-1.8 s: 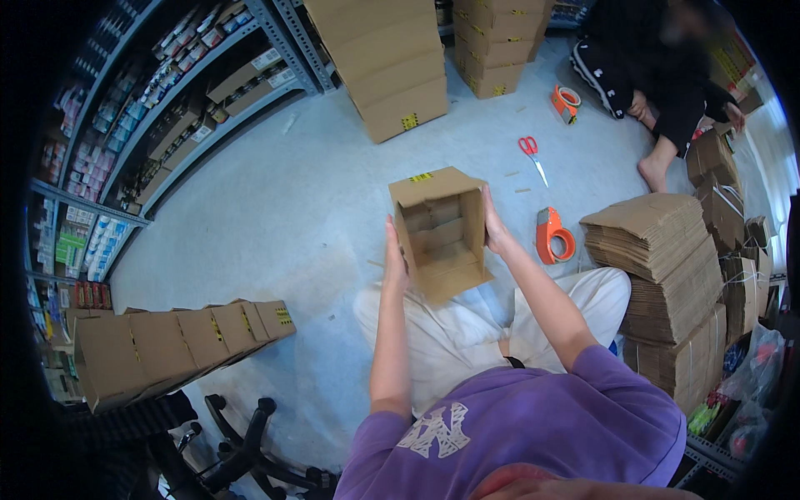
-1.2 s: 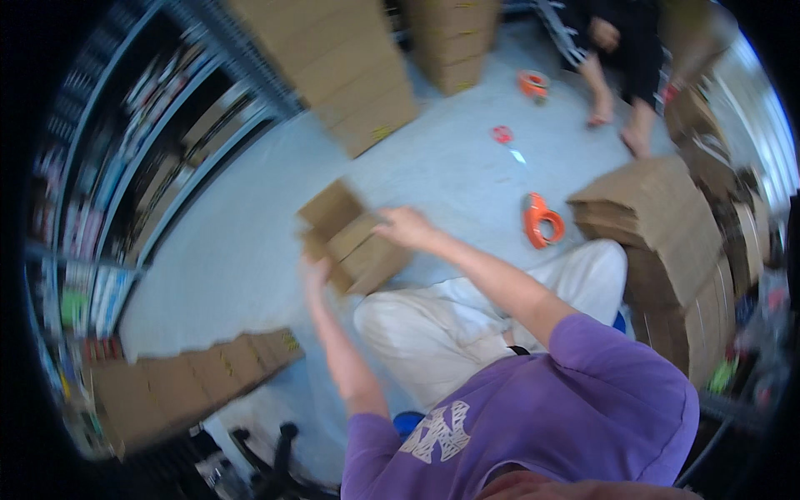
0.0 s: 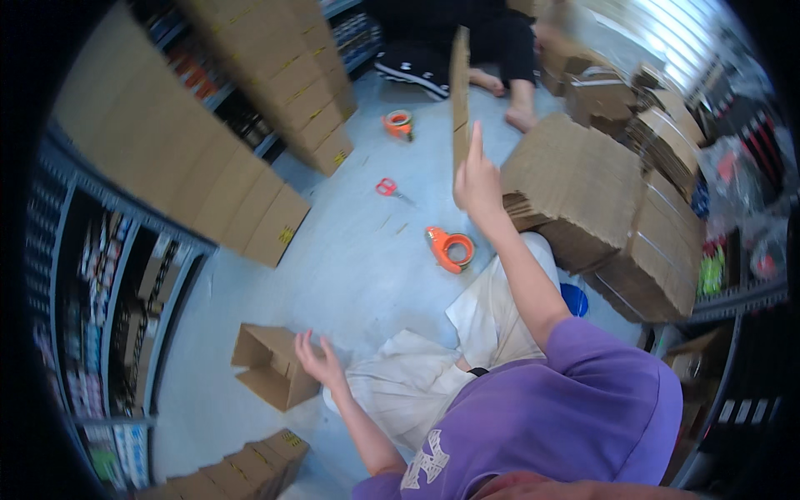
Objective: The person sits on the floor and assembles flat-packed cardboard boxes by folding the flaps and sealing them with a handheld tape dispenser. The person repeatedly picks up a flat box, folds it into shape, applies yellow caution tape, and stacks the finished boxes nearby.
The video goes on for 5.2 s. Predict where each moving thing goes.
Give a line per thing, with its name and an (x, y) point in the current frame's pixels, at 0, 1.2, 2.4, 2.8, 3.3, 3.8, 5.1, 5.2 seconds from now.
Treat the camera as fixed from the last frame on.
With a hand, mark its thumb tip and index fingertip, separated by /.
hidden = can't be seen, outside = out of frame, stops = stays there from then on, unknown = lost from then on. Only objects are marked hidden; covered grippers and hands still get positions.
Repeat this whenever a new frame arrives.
small brown cardboard box: (460, 112) (377, 290) (386, 291) (383, 304) (395, 306) (396, 304) (375, 314) (375, 314)
orange tape dispenser: (450, 249) (450, 249) (450, 249) (450, 249) (447, 247) (434, 240) (373, 298) (371, 296)
left hand: (321, 340)/(307, 331) (361, 306)/(327, 284) (359, 296)/(353, 289) (353, 295)/(345, 286) (356, 292)/(346, 290) (361, 290)/(354, 296) (353, 280)/(354, 283) (350, 278)/(350, 280)
right hand: (463, 170)/(476, 132) (383, 250)/(387, 245) (399, 285)/(366, 270) (392, 318)/(375, 289) (439, 258)/(439, 252) (447, 255)/(444, 233) (403, 315)/(381, 295) (397, 313)/(377, 293)

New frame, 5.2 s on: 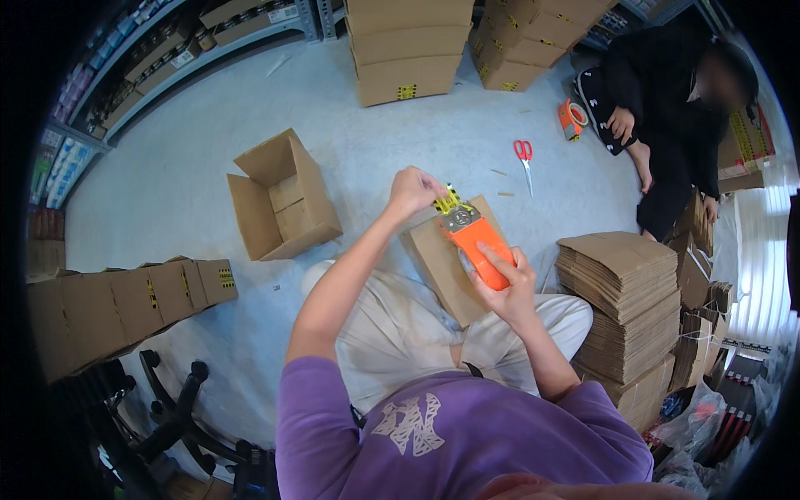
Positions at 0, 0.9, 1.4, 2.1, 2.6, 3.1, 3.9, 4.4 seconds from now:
small brown cardboard box: (460, 260) (475, 262) (470, 248) (454, 220) (444, 220) (444, 220) (437, 212) (449, 195)
orange tape dispenser: (481, 245) (507, 302) (510, 324) (536, 299) (520, 273) (502, 265) (524, 245) (516, 249)
left hand: (445, 192)/(440, 193) (477, 197)/(458, 181) (500, 286)/(509, 248) (475, 259)/(487, 250) (416, 178)/(416, 181) (440, 181)/(421, 143) (472, 236)/(493, 194) (411, 228)/(391, 179)
right hand: (476, 276)/(482, 244) (503, 328)/(506, 307) (504, 330)/(504, 314) (532, 326)/(543, 309) (521, 306)/(523, 277) (506, 296)/(507, 267) (505, 259)/(508, 241) (515, 208)/(470, 202)

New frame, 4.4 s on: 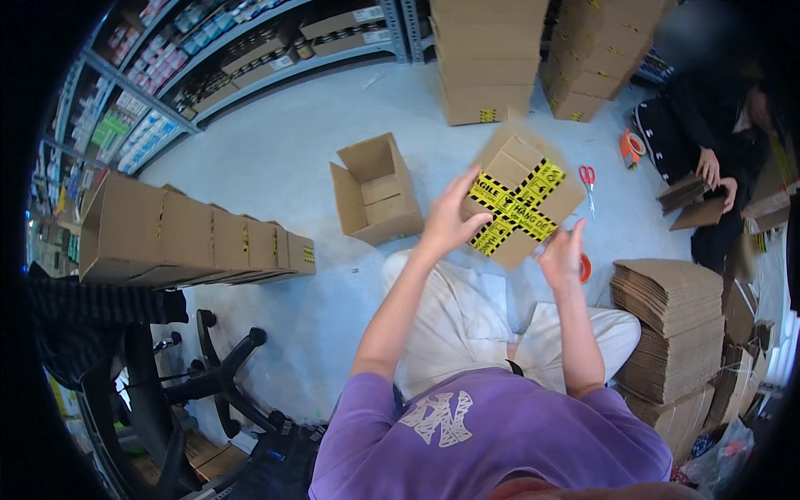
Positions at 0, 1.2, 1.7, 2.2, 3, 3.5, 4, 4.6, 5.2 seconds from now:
small brown cardboard box: (521, 200) (429, 149) (399, 147) (401, 152) (405, 155) (401, 159) (410, 159) (403, 157) (362, 175)
left hand: (489, 217)/(476, 177) (365, 175)/(366, 164) (379, 196)/(372, 168) (400, 209)/(388, 184) (370, 133)/(364, 114) (369, 146)/(364, 126) (375, 152)/(368, 130) (392, 162)/(372, 123) (301, 174)/(283, 140)
right hand: (576, 215)/(538, 210) (445, 129)/(434, 137) (453, 142)/(433, 147) (443, 183)/(444, 156) (437, 138)/(433, 94) (428, 136)/(420, 98) (444, 148)/(431, 103) (525, 154)/(549, 131) (676, 265)/(683, 270)

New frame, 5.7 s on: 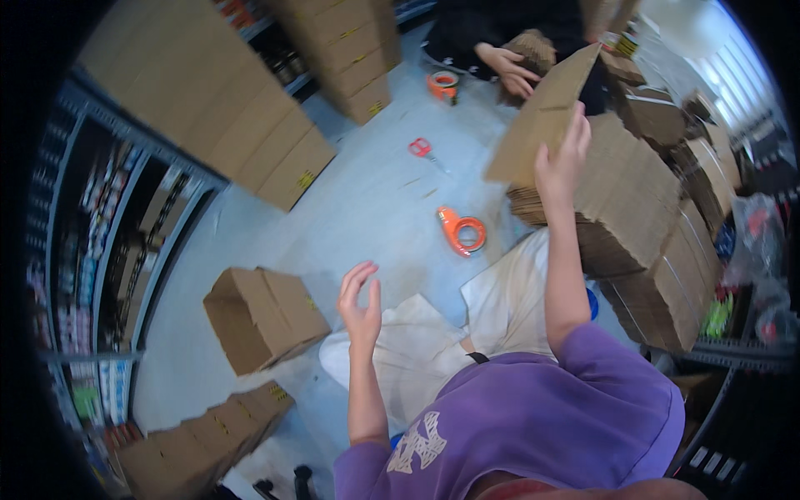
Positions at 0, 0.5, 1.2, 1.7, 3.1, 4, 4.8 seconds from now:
small brown cardboard box: (544, 119) (373, 262) (373, 263) (376, 240) (403, 240) (399, 256) (408, 259)
left hand: (375, 280)/(372, 267) (360, 234)/(332, 228) (357, 235)/(330, 231) (355, 270)/(309, 247) (367, 253)/(365, 248) (375, 244)/(363, 241) (374, 246)/(365, 247)
right hand: (548, 150)/(572, 107) (405, 287)/(393, 264) (390, 271)/(391, 248) (400, 207)/(401, 199) (397, 249)/(374, 223) (392, 270)/(378, 236) (462, 252)/(462, 244)

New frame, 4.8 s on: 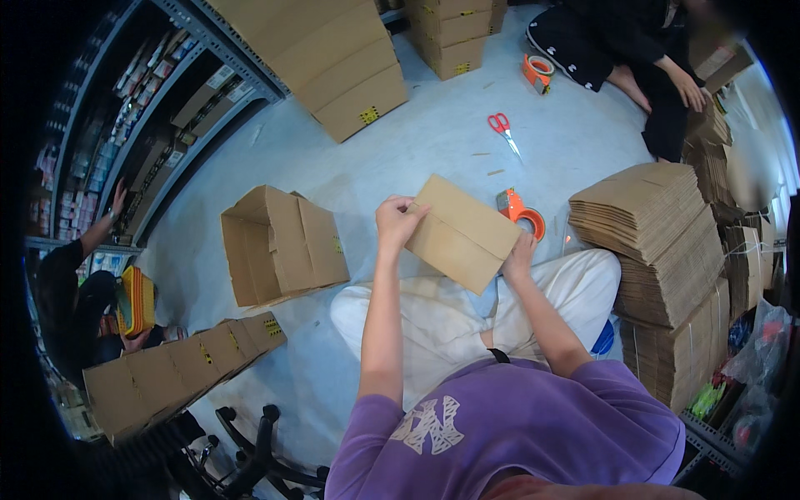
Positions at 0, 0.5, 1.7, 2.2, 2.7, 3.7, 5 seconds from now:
small brown cardboard box: (460, 232) (460, 232) (445, 241) (471, 238) (463, 231) (413, 228) (413, 228)
orange tape dispenser: (521, 216) (515, 188) (421, 218) (514, 264) (544, 284) (513, 250) (525, 196)
left hand: (427, 207)/(416, 205) (430, 208)/(417, 209) (425, 198)/(423, 203) (447, 189)/(428, 176) (509, 261)/(510, 224) (378, 196)/(381, 198) (485, 296)/(489, 266)
right hand: (508, 242)/(510, 234) (530, 215)/(539, 176) (459, 242)/(451, 216) (518, 283)/(517, 264) (532, 280)/(526, 268) (525, 279)/(513, 248) (520, 209)/(519, 183)

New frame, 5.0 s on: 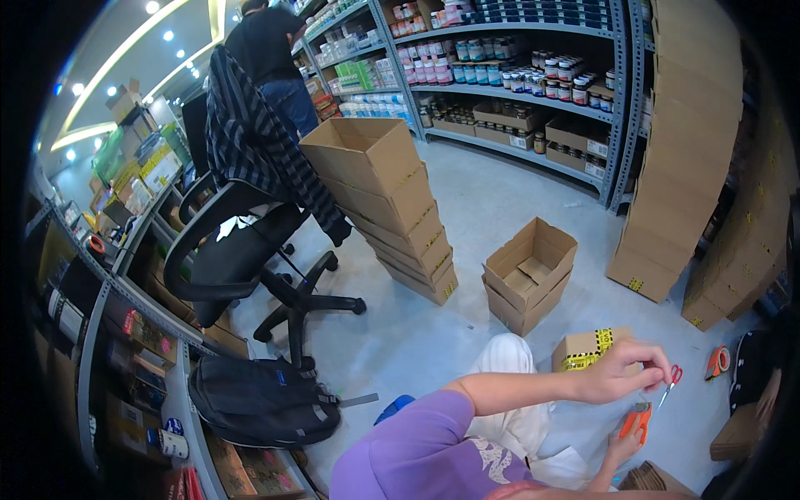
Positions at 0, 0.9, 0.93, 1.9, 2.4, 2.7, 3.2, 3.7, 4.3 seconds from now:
small brown cardboard box: (592, 354) (592, 354) (592, 354) (592, 354) (592, 354) (594, 365) (592, 376) (592, 373) (620, 348)
orange tape dispenser: (636, 425) (617, 432) (615, 433) (625, 449) (630, 428) stops
left hand: (643, 393)/(655, 384) (370, 462)/outside (370, 459)/outside outside (619, 375)/(661, 325) (622, 343)/(624, 316) (604, 360)/(603, 346) (604, 359)/(598, 346) (578, 348)/(587, 335)
right hand: (620, 432)/(640, 417) (547, 400)/(565, 386) (545, 399)/(563, 385) (497, 389)/(516, 365) (582, 378)/(595, 367) (621, 403)/(622, 406) (620, 393)/(613, 386) (635, 381)/(621, 364) (630, 391)/(625, 378)

